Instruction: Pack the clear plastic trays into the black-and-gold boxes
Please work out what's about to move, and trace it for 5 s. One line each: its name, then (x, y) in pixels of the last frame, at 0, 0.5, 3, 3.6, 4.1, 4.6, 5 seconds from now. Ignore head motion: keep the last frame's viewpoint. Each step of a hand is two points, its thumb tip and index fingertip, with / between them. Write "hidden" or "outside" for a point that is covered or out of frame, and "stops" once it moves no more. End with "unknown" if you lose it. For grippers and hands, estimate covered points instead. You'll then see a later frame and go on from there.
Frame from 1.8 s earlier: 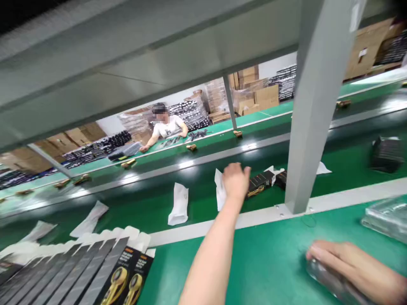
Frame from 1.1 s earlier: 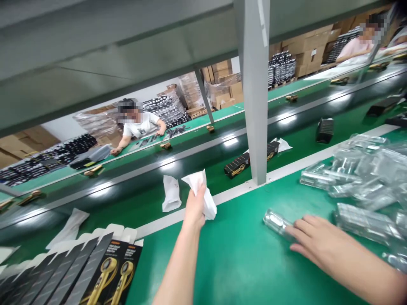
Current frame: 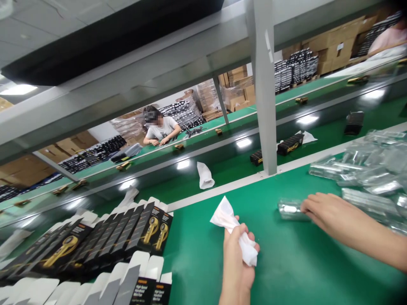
handheld fan in white sleeve: (234, 230) (249, 226) (319, 244) (319, 243) (319, 243) (324, 245) (328, 246)
black-and-gold box: hidden hidden (278, 246) (281, 253) (276, 249) (285, 241) (292, 251)
clear plastic tray: (295, 208) (255, 228) (313, 240) (311, 240) (306, 238) (313, 240) (319, 242)
left hand: (244, 228)/(235, 218) (259, 224)/(248, 216) (279, 269)/(261, 240) (281, 274)/(264, 245) (277, 268)/(287, 247) (277, 259)/(271, 226) (285, 267)/(280, 237)
right hand: (307, 209)/(309, 214) (273, 246)/(265, 255) (312, 232)/(304, 232) (312, 233)/(306, 236) (308, 233)/(304, 235) unknown

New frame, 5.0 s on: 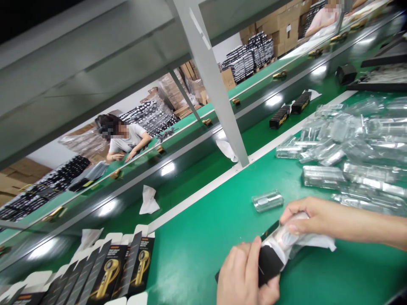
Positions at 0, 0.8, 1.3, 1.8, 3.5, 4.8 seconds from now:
handheld fan in white sleeve: (296, 239) (289, 242) (294, 242) (291, 245) (242, 140) (242, 140)
handheld fan in white sleeve: (226, 148) (226, 148) (226, 148) (226, 148) (247, 191) (221, 237)
black-and-gold box: (262, 264) (258, 266) (261, 265) (260, 269) (209, 163) (209, 163)
clear plastic tray: (289, 232) (282, 234) (286, 236) (282, 240) hidden hidden
left hand: (265, 267)/(256, 239) (263, 271)/(263, 251) (270, 266)/(264, 240) (272, 269)/(249, 237) (244, 181)/(258, 184) (235, 229)/(235, 220)
right hand: (285, 228)/(283, 227) (280, 231)/(280, 231) (282, 233)/(282, 234) (278, 237)/(280, 239) unknown

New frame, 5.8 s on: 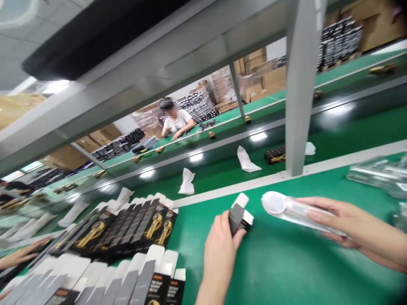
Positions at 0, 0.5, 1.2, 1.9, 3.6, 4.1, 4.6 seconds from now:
handheld fan in white sleeve: (299, 213) (335, 270) (244, 170) (400, 121) stops
handheld fan in white sleeve: (246, 160) (246, 160) (254, 150) (268, 215) (294, 260) hidden hidden
black-and-gold box: (237, 220) (304, 280) (227, 171) (370, 127) stops
black-and-gold box: hidden hidden hidden hidden outside (184, 291) outside
clear plastic tray: (307, 213) (344, 266) hidden hidden hidden hidden hidden
clear plastic tray: hidden hidden hidden (281, 236) (306, 265) hidden hidden
left hand: (239, 229)/(228, 213) outside/(294, 254) (231, 175)/(228, 166) (259, 199)/(263, 202) (269, 283)/(250, 248) outside/(178, 279) outside/(281, 276)
right hand: (306, 209)/(295, 204) (341, 274)/(326, 263) (255, 159)/(254, 152) (300, 253)/(281, 248) (304, 272)/(287, 239) unknown

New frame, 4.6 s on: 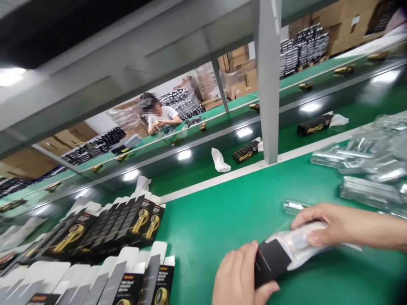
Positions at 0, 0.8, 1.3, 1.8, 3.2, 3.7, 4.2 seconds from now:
handheld fan in white sleeve: hidden (212, 154) (229, 162) stops
handheld fan in white sleeve: (219, 160) (227, 158) (234, 166) (243, 223) (264, 229) (272, 225) (279, 222)
black-and-gold box: (268, 262) (201, 165) (213, 170) stops
black-and-gold box: hidden hidden hidden hidden outside (152, 300) (222, 251)
clear plastic tray: (298, 208) (298, 208) (298, 208) (300, 209) (267, 232) (273, 227) (279, 222)
left hand: (279, 289)/(255, 244) (205, 176)/(202, 168) (220, 166)/(229, 172) (234, 207)/(232, 202) (259, 227)/(250, 212) (173, 303)/(164, 281) (230, 267)/(211, 249)

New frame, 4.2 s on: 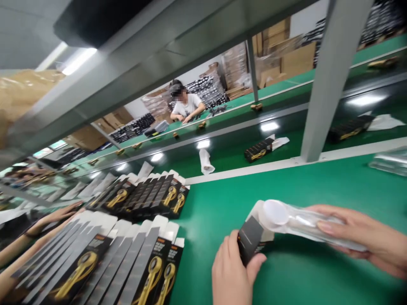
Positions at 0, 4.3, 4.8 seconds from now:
handheld fan in white sleeve: (205, 161) (304, 236) (317, 223)
black-and-gold box: (249, 239) (287, 142) (287, 142)
clear plastic tray: hidden (307, 245) (324, 227)
left hand: (254, 255)/(234, 234) (309, 245)/(287, 222) (182, 185)/(171, 183)

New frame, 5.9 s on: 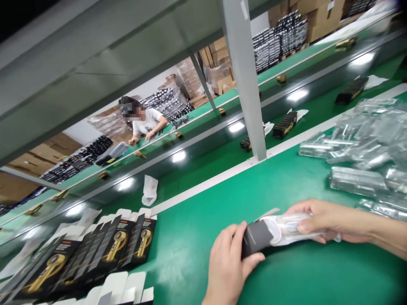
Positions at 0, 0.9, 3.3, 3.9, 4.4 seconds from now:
handheld fan in white sleeve: (296, 229) (302, 223) (235, 148) stops
handheld fan in white sleeve: (149, 190) (149, 190) (189, 181) (224, 231) (226, 246)
black-and-gold box: (254, 238) (255, 235) (215, 157) stops
clear plastic tray: (299, 225) (306, 218) hidden hidden hidden
clear plastic tray: hidden hidden (270, 217) (264, 225) (267, 233)
left hand: (260, 256)/(245, 224) (267, 256)/(245, 228) (189, 167)/(187, 169) (207, 216)/(221, 216) (217, 236)/(221, 233)
right hand: (296, 228)/(284, 226) (306, 220)/(289, 220) (270, 172)/(269, 166) (280, 226)/(274, 232) (269, 251)/(261, 239)

